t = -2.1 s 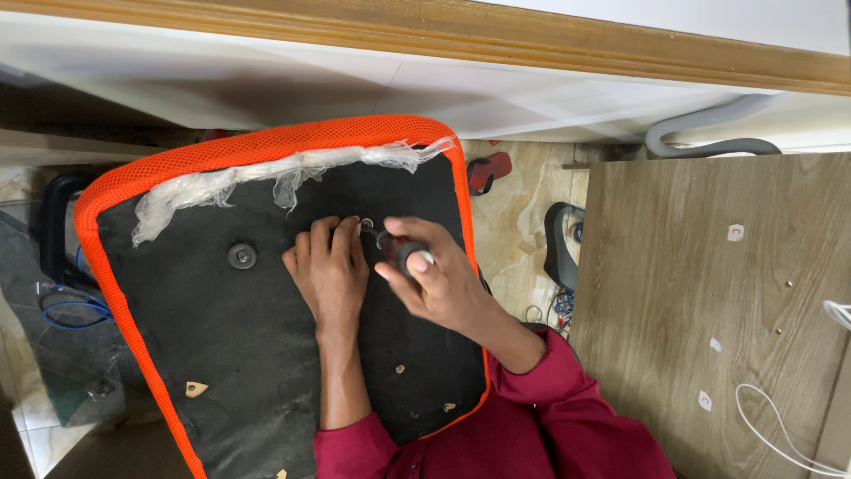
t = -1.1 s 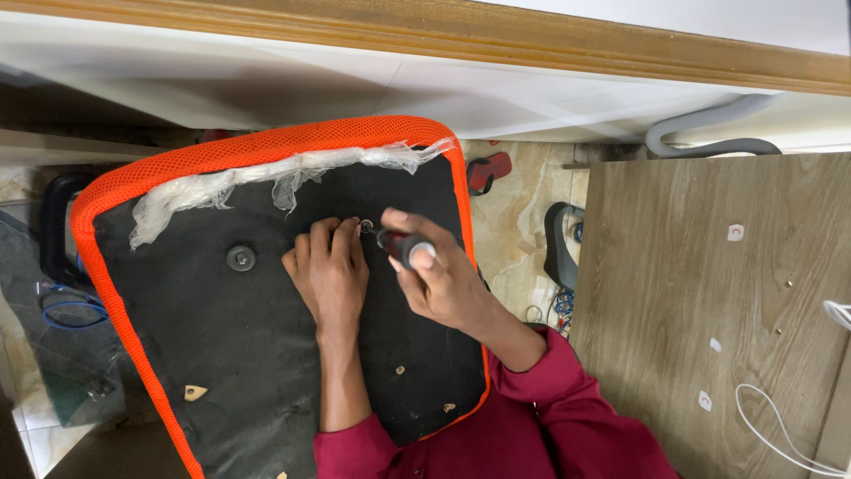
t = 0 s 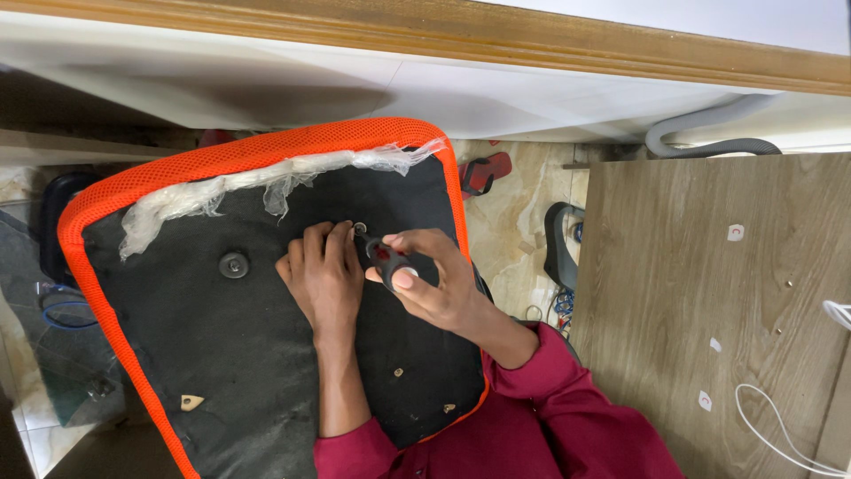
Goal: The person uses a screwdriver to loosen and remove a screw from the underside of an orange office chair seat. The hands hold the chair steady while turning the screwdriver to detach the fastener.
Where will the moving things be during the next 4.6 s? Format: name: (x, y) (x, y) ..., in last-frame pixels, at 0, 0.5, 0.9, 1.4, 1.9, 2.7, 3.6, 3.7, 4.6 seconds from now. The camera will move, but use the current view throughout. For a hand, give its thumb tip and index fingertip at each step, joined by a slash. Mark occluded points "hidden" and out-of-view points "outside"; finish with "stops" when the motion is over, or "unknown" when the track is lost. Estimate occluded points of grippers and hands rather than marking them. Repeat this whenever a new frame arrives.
left hand: (348, 231)/(343, 221) (359, 238)/(353, 219) (359, 239)/(354, 222) (358, 236)/(353, 221) (357, 240)/(353, 220) (362, 241)/(358, 223) (372, 235)/(368, 223) (370, 237)/(366, 221) (372, 235)/(366, 216)
right hand: (369, 262)/(380, 265) (368, 262)/(378, 263) (371, 269)/(376, 267) (358, 263)/(378, 248) (371, 275)/(363, 267) (380, 267)/(383, 254) (375, 275)/(392, 251) (384, 273)/(387, 258) (394, 269)/(401, 251)

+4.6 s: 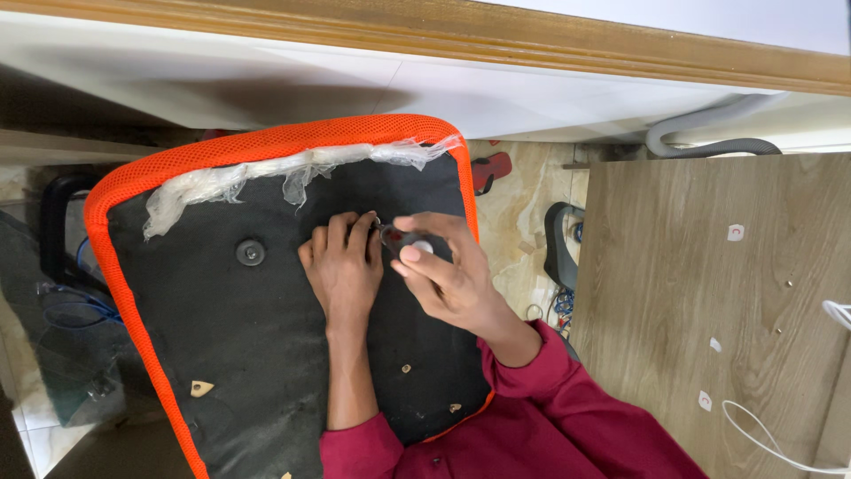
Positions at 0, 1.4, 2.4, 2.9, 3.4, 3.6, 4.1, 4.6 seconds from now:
right hand: (397, 264)/(406, 244) (385, 282)/(394, 267) (387, 279)/(394, 264) (385, 278)/(391, 261) (389, 270)/(402, 252) (388, 277)/(403, 253) (388, 266)/(401, 246) (398, 281)/(411, 265)

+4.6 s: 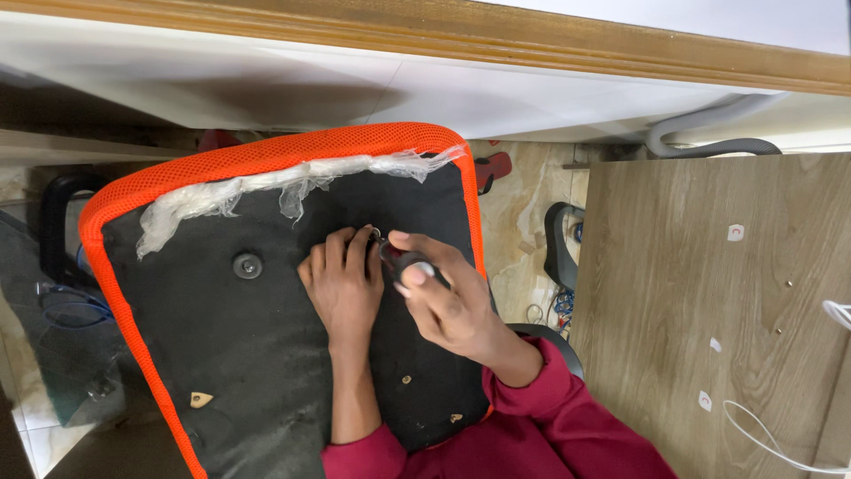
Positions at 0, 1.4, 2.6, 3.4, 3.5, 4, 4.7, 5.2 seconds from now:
black and red screwdriver: (402, 261) (380, 324) (380, 290) (361, 282) (367, 282) (371, 278) (370, 280) (378, 277)
orange chair seat with black underside: (291, 319) (276, 351) (282, 326) stops
small metal screw: (376, 234) (354, 253) hidden hidden (358, 238) hidden hidden hidden
left hand: (372, 243)/(365, 225) (356, 264)/(344, 248) (364, 252)/(360, 230) (370, 238)/(352, 232) (372, 238)/(350, 233) (361, 245)/(350, 223) (358, 250)/(354, 225) (358, 244)/(351, 233)
right hand: (398, 286)/(410, 272) (365, 345)/(372, 347) (372, 311)/(377, 304) (351, 317)/(352, 306) (354, 306)/(354, 300) (369, 297)/(368, 288) (366, 321)/(371, 303) (373, 299)/(379, 288)

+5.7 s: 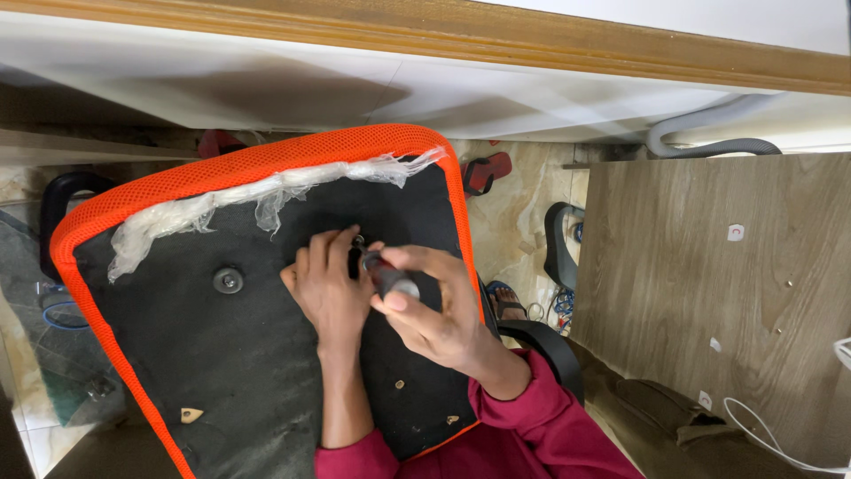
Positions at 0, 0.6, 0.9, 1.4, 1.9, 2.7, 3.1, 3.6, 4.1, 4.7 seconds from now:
black and red screwdriver: (384, 274) (381, 274) (381, 274) (407, 261) (416, 250) (413, 268) (419, 260) (424, 259) (413, 273) (406, 288)
small metal screw: (359, 239) (361, 244) (363, 245) (368, 246) (372, 241) (370, 245) (375, 242) stops
left hand: (362, 256)/(353, 230) (360, 247)/(355, 231) (355, 255)/(357, 230) (368, 244)/(366, 230) (371, 246)/(369, 227) (371, 244)/(368, 230) (377, 240)/(369, 227) (375, 246)/(371, 226) (372, 248)/(372, 228) (377, 248)/(380, 223)
right hand: (384, 295)/(389, 289) (357, 296)/(377, 278) (361, 324)/(381, 292) (405, 284)/(423, 269) (417, 268)/(435, 244) (408, 290)/(435, 266) (427, 279)/(439, 257) (428, 283)/(457, 254) (416, 302)/(430, 293) (396, 302)/(416, 313)

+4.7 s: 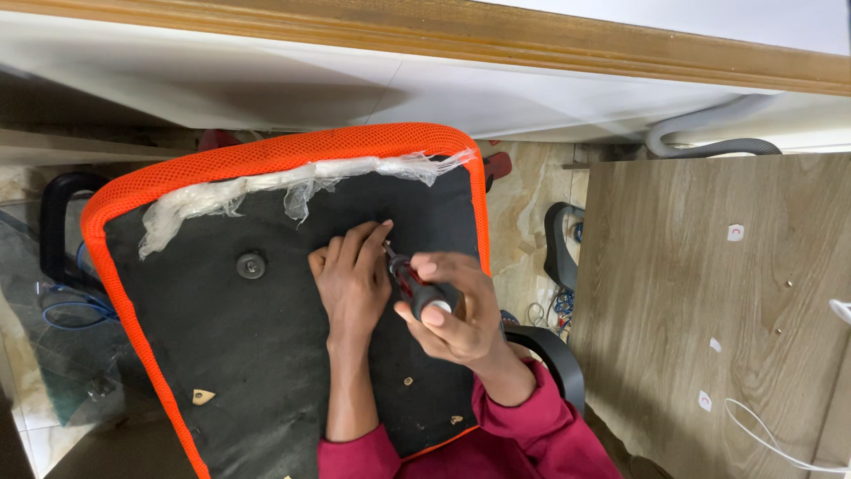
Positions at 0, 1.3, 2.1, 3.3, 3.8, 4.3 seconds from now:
black and red screwdriver: (412, 285) (417, 299) (438, 286) (432, 271) (430, 261) (444, 255)
orange chair seat with black underside: (294, 319) (313, 316) (317, 326) (317, 307) stops
small metal screw: (386, 243) hidden hidden (404, 239) (405, 232) (406, 232)
left hand: (381, 247)/(385, 222) (406, 249)/(407, 227) (404, 255)/(403, 236) (400, 241)/(399, 220) (405, 237)/(401, 214) (402, 240)/(403, 214)
right hand: (402, 300)/(424, 308) (411, 324)/(423, 310) (428, 300)/(453, 282) (422, 283)/(450, 286) (422, 271)/(448, 275) (436, 266)/(473, 258)

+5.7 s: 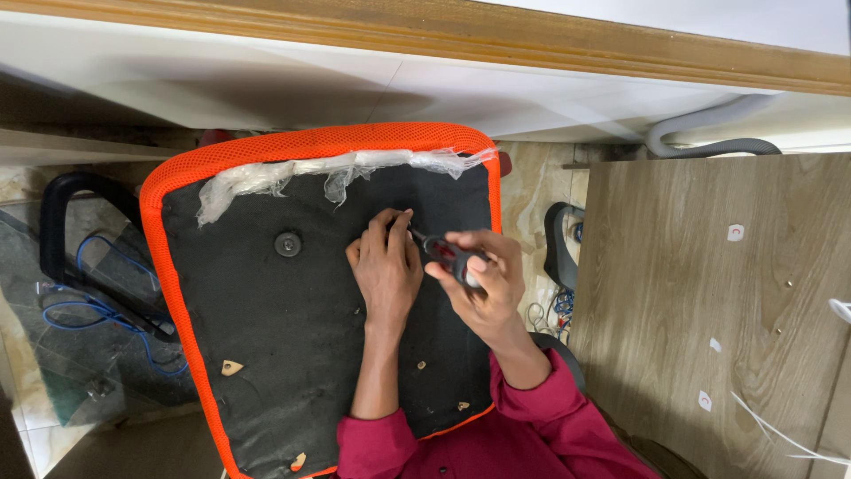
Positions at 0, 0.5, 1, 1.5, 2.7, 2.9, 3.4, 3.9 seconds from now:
black and red screwdriver: (448, 254) (442, 247) (455, 244) (464, 241) (455, 242) (459, 240) (460, 245) (451, 247)
left hand: (407, 235)/(405, 211) (406, 235)/(406, 211) (421, 233)/(408, 209) (400, 251)/(394, 227) (408, 237)/(399, 219) stops
right hand: (432, 263)/(474, 253) (437, 259)/(471, 253) (444, 249)/(487, 238) (460, 252)/(498, 236) (455, 261)/(486, 250) (458, 259)/(494, 246) (454, 262)/(496, 253) (453, 259)/(483, 251)

